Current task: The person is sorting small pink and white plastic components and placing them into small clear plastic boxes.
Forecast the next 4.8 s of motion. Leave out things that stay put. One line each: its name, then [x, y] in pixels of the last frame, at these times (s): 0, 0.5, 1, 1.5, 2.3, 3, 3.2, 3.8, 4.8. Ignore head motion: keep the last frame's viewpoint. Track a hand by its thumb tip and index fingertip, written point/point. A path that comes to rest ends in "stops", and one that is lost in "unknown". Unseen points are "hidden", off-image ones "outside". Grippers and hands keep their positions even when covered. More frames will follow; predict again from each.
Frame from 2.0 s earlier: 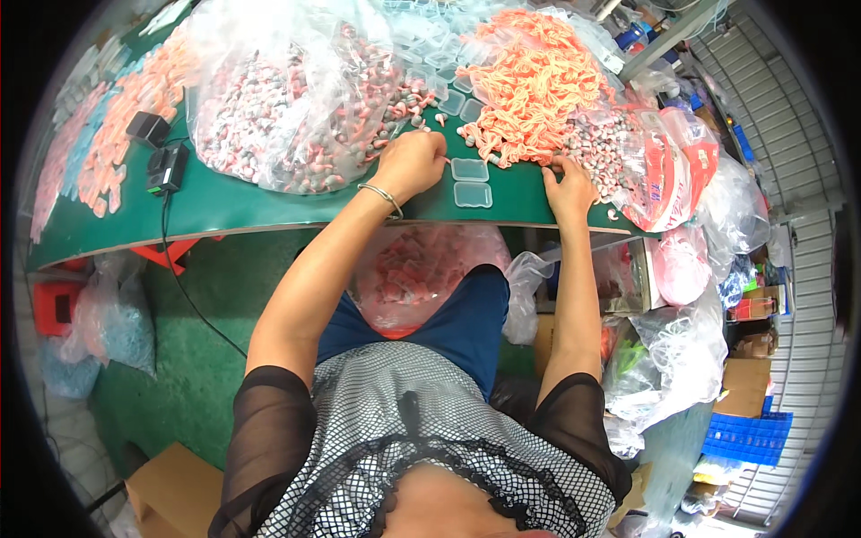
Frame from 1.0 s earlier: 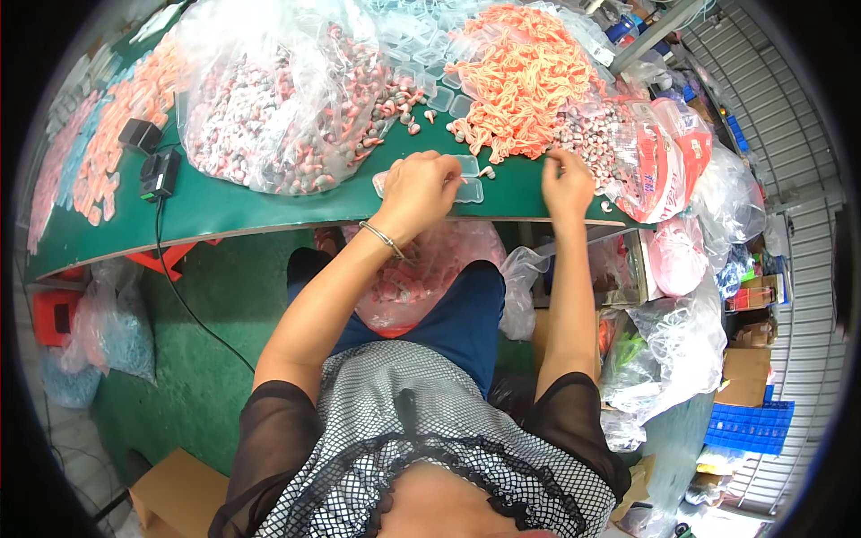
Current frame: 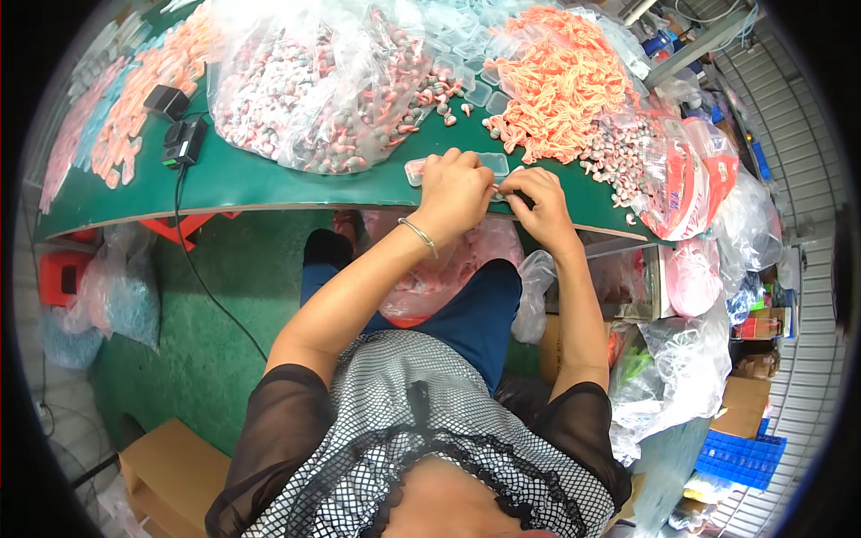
small clear plastic box: [494, 176] [494, 178] [493, 179] [498, 180] [496, 181] [465, 179] [465, 179] [459, 179] [436, 176]
small clear plastic box: hidden hidden hidden hidden hidden hidden hidden [491, 86] [486, 179]
small orange plastic clip: hidden [515, 136] [502, 172] [499, 185] hidden hidden hidden hidden hidden
left hand: [489, 190]/[485, 185] [485, 205]/[485, 175] [483, 206]/[484, 175] [484, 205]/[486, 178] [484, 188]/[478, 176] [449, 194]/[452, 175] [451, 195]/[454, 174] [452, 187]/[447, 174] [473, 130]/[461, 128]
right hand: [509, 196]/[507, 188] [525, 148]/[518, 136] [509, 177]/[514, 168] [512, 174]/[510, 162] [497, 189]/[498, 171] [471, 91]/[471, 68] [470, 92]/[468, 70] [484, 98]/[486, 86] [571, 169]/[573, 162]

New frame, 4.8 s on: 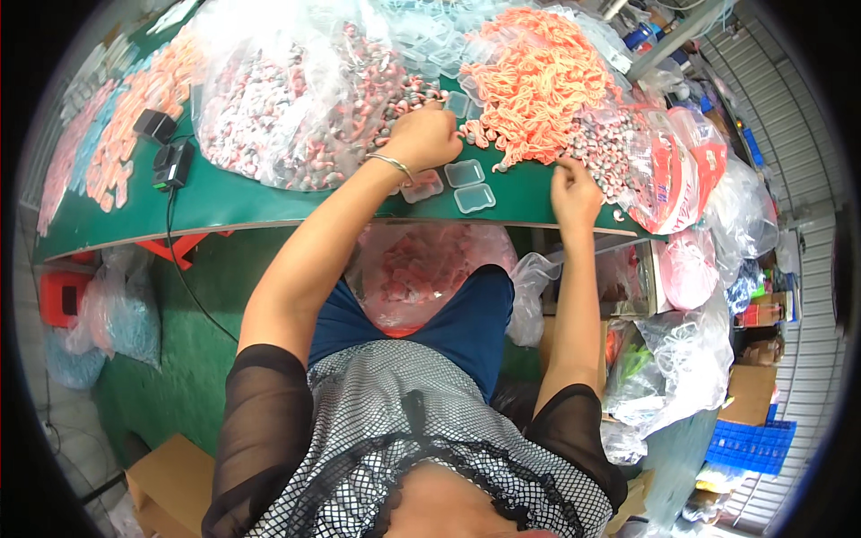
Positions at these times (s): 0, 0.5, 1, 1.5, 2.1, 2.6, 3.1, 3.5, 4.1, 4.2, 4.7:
small clear plastic box: [470, 186] [470, 186] [473, 182] [477, 185] [477, 186] [476, 187] [476, 185] [481, 184] [487, 192] [487, 193] [476, 192]
small orange plastic clip: hidden hidden hidden hidden [539, 156] [473, 190] [476, 196] [480, 192] hidden hidden hidden
left hand: [451, 137]/[441, 136] [443, 144]/[439, 141] [471, 201]/[468, 195] [469, 214]/[464, 193] [467, 215]/[467, 194] [468, 215]/[470, 170] [467, 217]/[468, 190] [468, 216]/[470, 180] [470, 208]/[473, 186] [470, 206]/[471, 188] [458, 206]/[462, 188]
right hand: [554, 169]/[556, 162] [568, 163]/[570, 156] [489, 195]/[485, 191] [516, 168]/[509, 156] [525, 152]/[524, 144] [479, 192]/[482, 183] [484, 195]/[478, 185] [490, 172]/[485, 156] [493, 204]/[490, 181] [488, 204]/[490, 182] [488, 169]/[487, 151]

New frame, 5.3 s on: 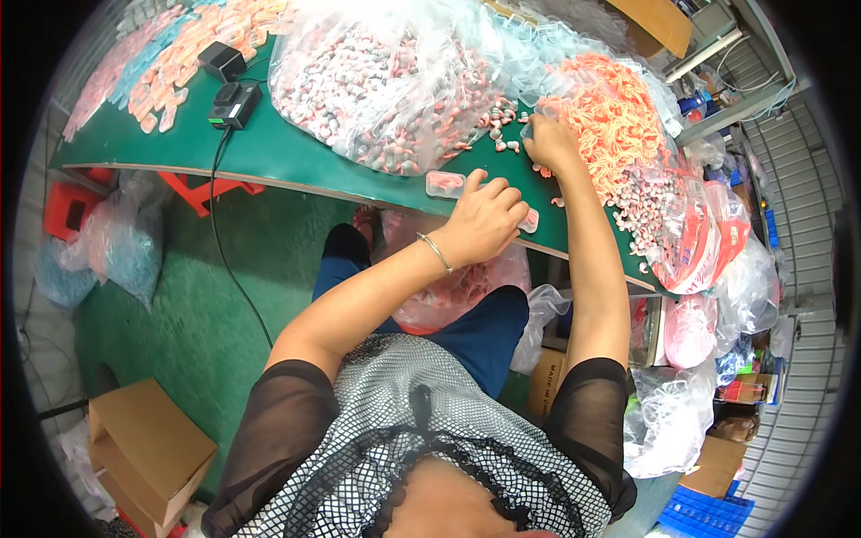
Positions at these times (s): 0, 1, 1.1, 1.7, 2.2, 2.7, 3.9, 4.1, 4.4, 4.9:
small clear plastic box: [445, 184] [445, 184] [445, 184] [445, 184] [445, 184] [445, 184] [445, 184] [445, 184] [445, 184] [490, 208]
small clear plastic box: [526, 218] [523, 214] [523, 215] [529, 208] [529, 203] [530, 205] [524, 215] [517, 209] [515, 214] [509, 242]
small clear plastic box: [530, 129] [560, 224] [560, 223] [562, 217] [562, 217] [562, 217] [562, 217] [561, 218] [552, 219] [552, 219]
left hand: [512, 231]/[520, 212] [512, 227]/[521, 202] [513, 226]/[521, 201] [517, 223]/[527, 195] [517, 218]/[525, 188] [521, 220]/[529, 185] [507, 225]/[517, 205] [501, 225]/[515, 200] [497, 228]/[513, 193] [486, 235]/[500, 216]
right hand: [530, 137]/[534, 122] [556, 237]/[562, 231] [558, 243]/[560, 232] [534, 225]/[548, 204] [534, 225]/[545, 205] [536, 225]/[546, 208] [527, 227]/[535, 207] [549, 221]/[559, 203] [530, 227]/[547, 200] [503, 252]/[514, 227]

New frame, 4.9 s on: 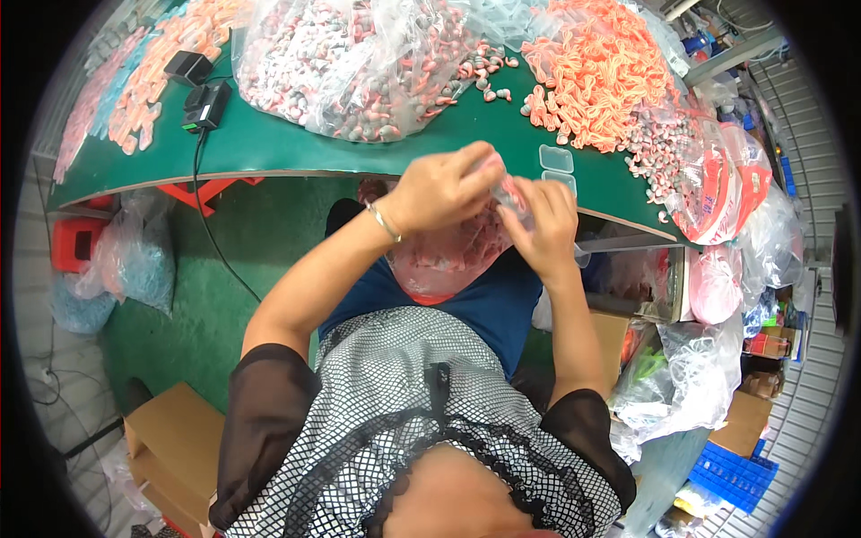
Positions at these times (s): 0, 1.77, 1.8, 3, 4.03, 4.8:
small clear plastic box: [558, 171] [517, 170] stops
left hand: [484, 195]/[497, 173] [504, 156]/[511, 145] [504, 154]/[512, 144] [492, 120]/[483, 114] [514, 170]/[511, 163] [509, 196]/[512, 170]
right hand: [506, 211]/[515, 183] [529, 192]/[540, 164] [537, 185]/[546, 160] [554, 153]/[559, 151] [544, 192]/[544, 182] [548, 120]/[549, 113]

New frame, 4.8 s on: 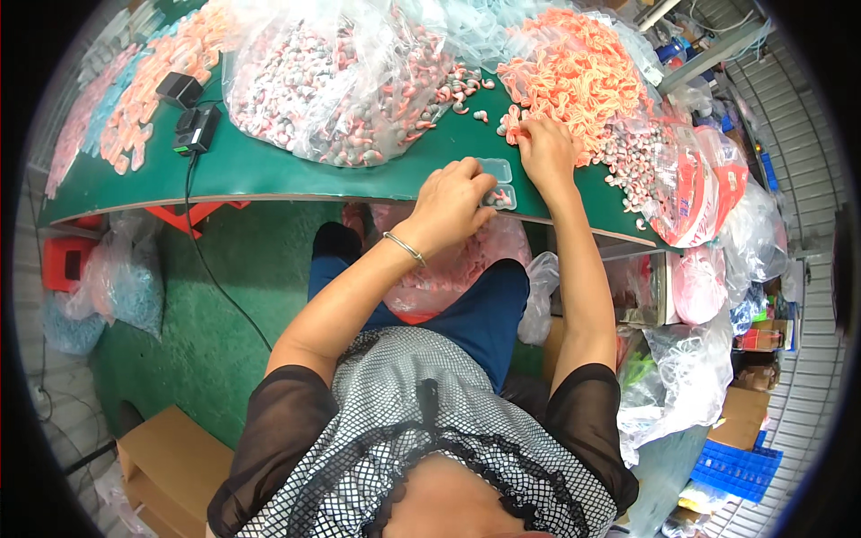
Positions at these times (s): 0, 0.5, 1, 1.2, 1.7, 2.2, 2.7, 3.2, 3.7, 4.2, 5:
small clear plastic box: [498, 184] [499, 185] [498, 185] [499, 185] [505, 189] [512, 170] [523, 222] [523, 228] [519, 208] [499, 185] [440, 265]
small orange plastic clip: [517, 132] [513, 164] [501, 192] [498, 189] hidden hidden hidden hidden hidden hidden hidden
left hand: [488, 212]/[489, 187] [485, 208]/[489, 175] [484, 210]/[486, 188] [485, 210]/[489, 179] [489, 197]/[490, 181] [502, 171]/[496, 158] [501, 198]/[508, 186] [502, 209]/[510, 190] [502, 195]/[504, 180] [486, 186]/[488, 168] [433, 272]/[428, 268]
right hand: [523, 136]/[524, 130] [519, 171]/[522, 163] [513, 178]/[509, 164] [512, 173]/[510, 159] [504, 202]/[508, 182] [543, 117]/[543, 100] [564, 2]/[582, 2] [522, 13]/[522, 17] [476, 33]/[474, 34] [477, 44]/[470, 15] [548, 93]/[572, 67]

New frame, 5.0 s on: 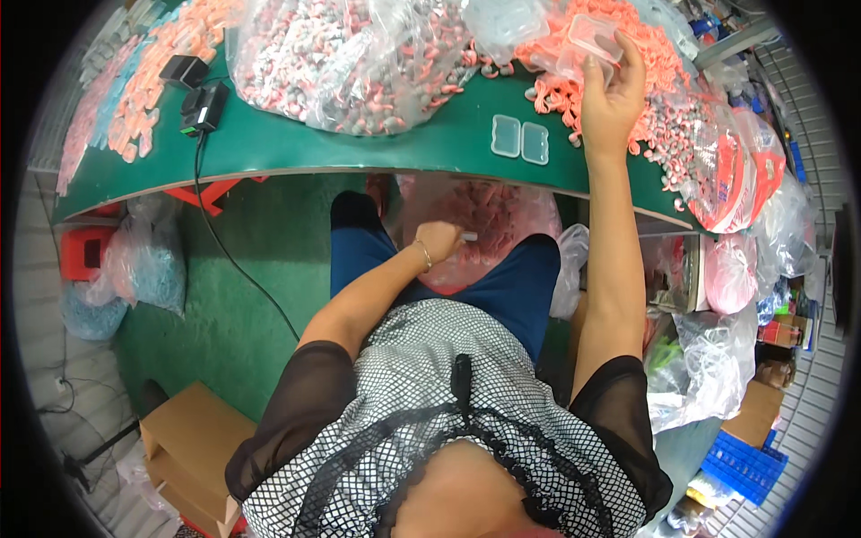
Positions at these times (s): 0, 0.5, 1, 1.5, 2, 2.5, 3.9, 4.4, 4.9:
small clear plastic box: [519, 140] [519, 140] [509, 135] [499, 133] [520, 142] [517, 142] [511, 143] stops
small clear plastic box: [589, 50] [566, 151] [560, 159] [549, 158] stops
small orange plastic clip: hidden hidden hidden hidden hidden hidden [539, 98] [505, 147] [506, 148]
left hand: [461, 244]/[456, 240] [476, 243]/[479, 234] [499, 159]/[492, 150] [489, 157]/[488, 137] [517, 155]/[515, 134] [512, 130]/[511, 126] [501, 171]/[502, 137] stops
right hand: [585, 59]/[611, 33] [570, 156]/[589, 121] [562, 163]/[579, 131] [596, 160]/[602, 146] [586, 148]/[587, 141] [646, 153]/[648, 146] [543, 103]/[551, 108] [523, 150]/[522, 144] [530, 128]/[526, 115]

